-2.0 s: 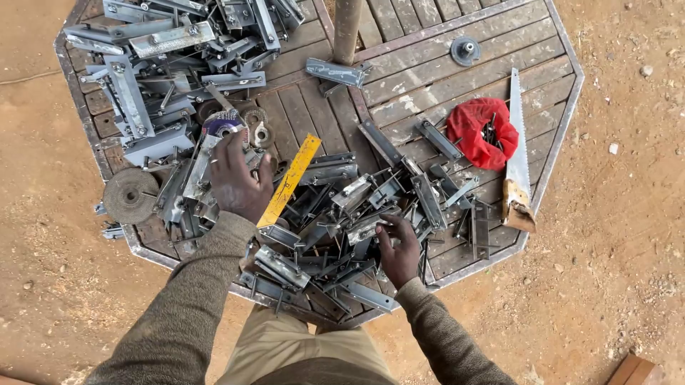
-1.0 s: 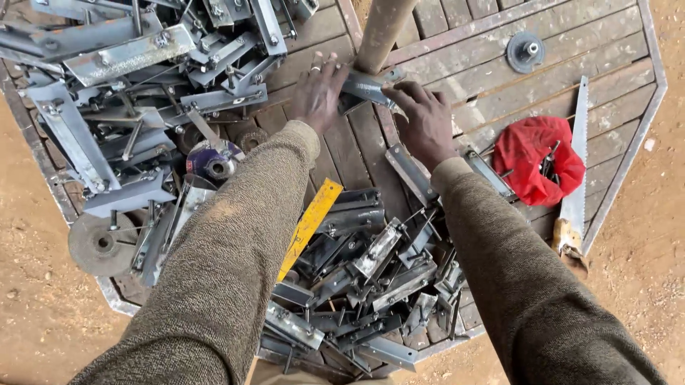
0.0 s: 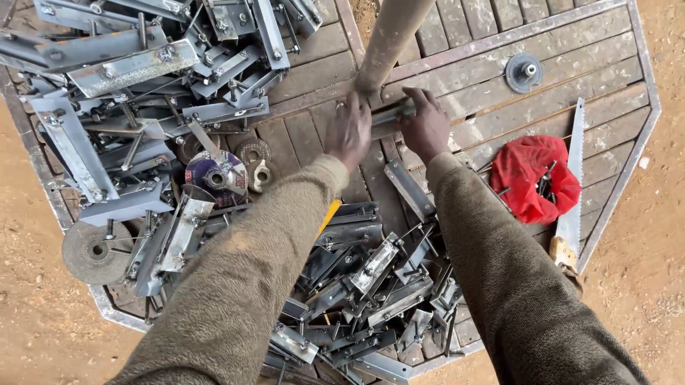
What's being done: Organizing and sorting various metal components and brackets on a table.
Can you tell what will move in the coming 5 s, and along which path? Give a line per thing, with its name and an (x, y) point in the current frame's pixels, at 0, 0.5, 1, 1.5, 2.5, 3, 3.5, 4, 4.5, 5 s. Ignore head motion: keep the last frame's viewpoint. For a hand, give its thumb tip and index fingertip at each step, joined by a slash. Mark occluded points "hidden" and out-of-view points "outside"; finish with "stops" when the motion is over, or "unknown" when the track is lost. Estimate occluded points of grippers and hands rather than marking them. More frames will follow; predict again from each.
grey angle iron with holes: (385, 115) (395, 122) (396, 109) (373, 130) (365, 144) (392, 154) (406, 132) (385, 102) (370, 111) (370, 111)
dark angle iron with holes: (410, 190) (410, 190) (410, 190) (402, 191) (369, 148) (396, 156) (408, 134) (386, 102) (377, 111) (377, 111)
short blue-grey bolted bracket: (485, 192) (485, 192) (485, 192) (485, 192) (485, 192) (485, 192) (485, 192) (485, 192) (475, 188) (448, 171)
left hand: (362, 127)/(361, 113) (374, 120)/(375, 115) (380, 125)/(378, 116) (374, 139)/(372, 127) (342, 127)/(358, 134) (391, 161)/(393, 144) (395, 146)/(389, 137) (368, 103)/(366, 102) (383, 158)/(367, 138) (392, 245)/(384, 229)
right hand: (403, 118)/(404, 89) (406, 112)/(413, 104) (393, 121)/(404, 117) (393, 163)/(401, 142) (359, 168)/(373, 145) (389, 166)/(396, 150) (390, 141)/(391, 151) (380, 189)/(385, 182) (478, 203)/(486, 192) (442, 185)/(450, 168)

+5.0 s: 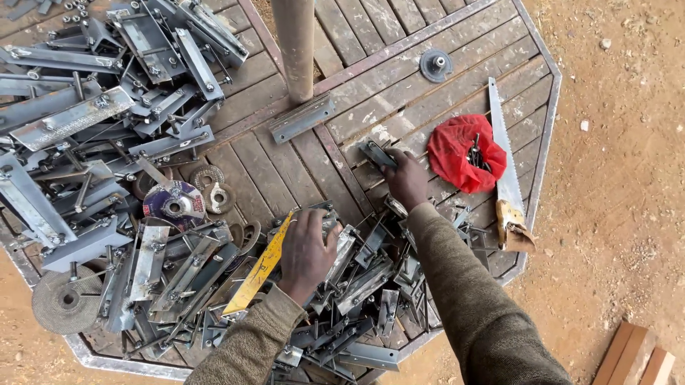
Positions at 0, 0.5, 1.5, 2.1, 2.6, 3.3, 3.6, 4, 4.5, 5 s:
shiny welded bolted bracket: (414, 233) (412, 228) (374, 177) (384, 183) (384, 183) (384, 183) (396, 213) (470, 213) (436, 165) (434, 168)
dull steel bolted bracket: hidden hidden (324, 311) (413, 233) (417, 171) stops
wide blue-grey bolted bracket: (371, 245) (371, 245) (371, 245) (371, 245) (371, 245) (374, 241) (367, 253) (357, 259) (360, 230) (377, 178)
left hand: (336, 228)/(327, 216) (342, 272)/(332, 259) (316, 330)/(313, 298) (373, 336)/(368, 295) (346, 322)/(344, 305) (375, 242)/(355, 232) (365, 257)/(354, 257) (349, 278)/(350, 267) (357, 246)/(349, 237) (382, 198)/(363, 186)
right hand: (379, 170)/(383, 154) (421, 234)/(431, 225) (375, 194)/(394, 164) (396, 247)/(411, 215) (419, 190)/(427, 172) (411, 238)/(414, 224) (416, 249)/(424, 236) (475, 220)/(476, 214) (437, 192)/(444, 171) (446, 242)/(457, 220)

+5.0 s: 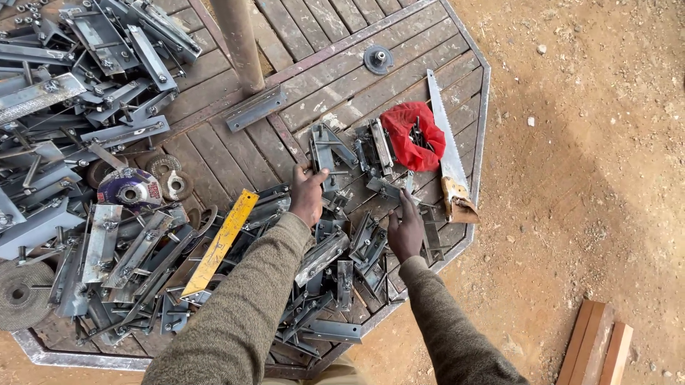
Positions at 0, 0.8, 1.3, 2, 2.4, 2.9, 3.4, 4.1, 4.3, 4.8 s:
flat metal strip with bolt: (408, 185) (412, 192) (430, 200) outside outside outside outside outside outside outside
left hand: (325, 170)/(310, 162) (334, 198)/(330, 193) (310, 258)/(318, 247) (250, 275)/(294, 241) (200, 292)/(266, 258) (208, 287)/(287, 284) (170, 286)/(253, 300) (148, 297)/(249, 284) (143, 296)/(250, 280) (122, 331)/(230, 284)
right hand: (391, 212)/(399, 190) (404, 207)/(416, 199) (421, 204)/(430, 195) (323, 360)/(333, 373) outside outside outside outside outside outside

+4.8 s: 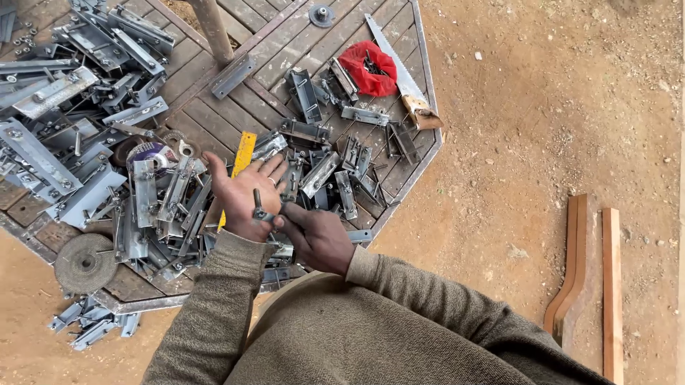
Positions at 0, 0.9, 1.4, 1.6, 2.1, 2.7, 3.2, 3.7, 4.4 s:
flat metal strip with bolt: (264, 215) (297, 194) (342, 166) (359, 143) (352, 169) (349, 197) (363, 145) (367, 141) (346, 186)
narrow metal strip with bolt: hidden hidden hidden hidden hidden (395, 131) (384, 120) (375, 138) (352, 184)
left hand: (204, 150)/(259, 159) (261, 139)/(295, 164) (292, 118)/(319, 149) (300, 124)/(327, 147) (336, 151)/(347, 154) (332, 167)/(333, 172) (364, 133)/(363, 125) (374, 125)/(372, 122) (340, 166)/(342, 167)
right hand: (278, 220)/(283, 227) (312, 196)/(312, 211) (351, 165)/(356, 181) (369, 147)/(366, 165) (378, 149)/(374, 153) (394, 145)/(396, 144) (393, 140)/(391, 142) (388, 137)/(388, 144) (397, 151)/(407, 139)

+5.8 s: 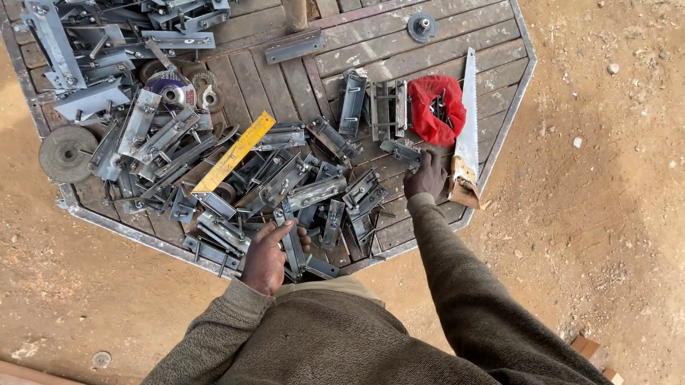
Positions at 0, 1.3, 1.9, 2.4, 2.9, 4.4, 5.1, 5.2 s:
flat metal strip with bolt: (288, 242) (295, 238) (281, 250) (291, 246) (307, 223) (298, 220) stops
narrow metal strip with bolt: (296, 242) (304, 234) (290, 246) (299, 245) (316, 222) (305, 218) stops
dark steel bolted bracket: (332, 140) (332, 140) (332, 140) (332, 140) (332, 140) (327, 136) (378, 150) (386, 163)
long dark bracket with two bolts: (367, 202) (362, 209) (375, 206) (328, 243) (340, 232) (395, 149) stops
left hand: (291, 220)/(296, 221) (308, 209)/(289, 211) (291, 237)/(294, 226) (318, 259)/(287, 229) (325, 236)/(310, 225) (306, 204)/(292, 202) (308, 204)/(299, 201) (309, 206)/(303, 202)
right hand: (407, 173)/(420, 154) (366, 202)/(361, 198) (371, 194)/(373, 189) (322, 245)/(321, 232) (339, 227)/(338, 209) (331, 156)/(344, 143) (379, 174)/(393, 154) (390, 189)/(402, 167)

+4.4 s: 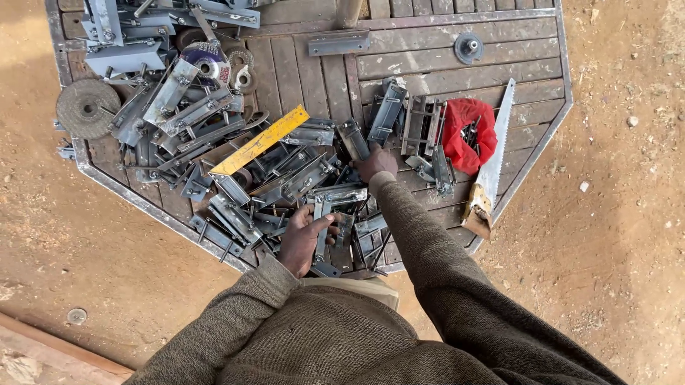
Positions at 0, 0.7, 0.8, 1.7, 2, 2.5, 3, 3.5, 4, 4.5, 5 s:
flat metal strip with bolt: (319, 227) (321, 227) (320, 230) (323, 253) (319, 258) (329, 259) (332, 263) (322, 262) stops
narrow metal strip with bolt: (326, 227) (328, 228) (328, 230) (331, 255) (327, 258) (338, 259) (341, 263) (331, 262) stops
dark steel bolted bracket: (354, 141) (405, 166) (409, 181) (420, 194) hidden hidden hidden hidden hidden hidden hidden
grey bracket with long bolts: (370, 226) (370, 226) (370, 226) (381, 247) (428, 238) (435, 235) (448, 177) (442, 179) (442, 179) (442, 179) hidden
small steel bolted bracket: (342, 230) (342, 230) (342, 230) (342, 230) (342, 230) (350, 237) (359, 244) (367, 251) (392, 236) (428, 198) (441, 158)
left hand: (333, 214)/(314, 206) (334, 215)/(322, 207) (336, 217)/(327, 209) (340, 242)/(332, 234) (332, 244)/(326, 235) (344, 245)/(340, 232) (343, 244)/(341, 240) (331, 239)/(326, 240) (335, 240)/(332, 241) (339, 243)/(336, 244) (335, 241)/(331, 241)
right hand: (355, 163)/(370, 152) (402, 191)/(420, 174) (409, 207)/(425, 188) (385, 234)/(385, 215) (415, 223)/(438, 212) (434, 199)/(427, 200) (424, 170)/(443, 159) (368, 247)/(377, 232) (382, 238)/(399, 213) (425, 187)/(431, 173) (428, 162)/(443, 153)

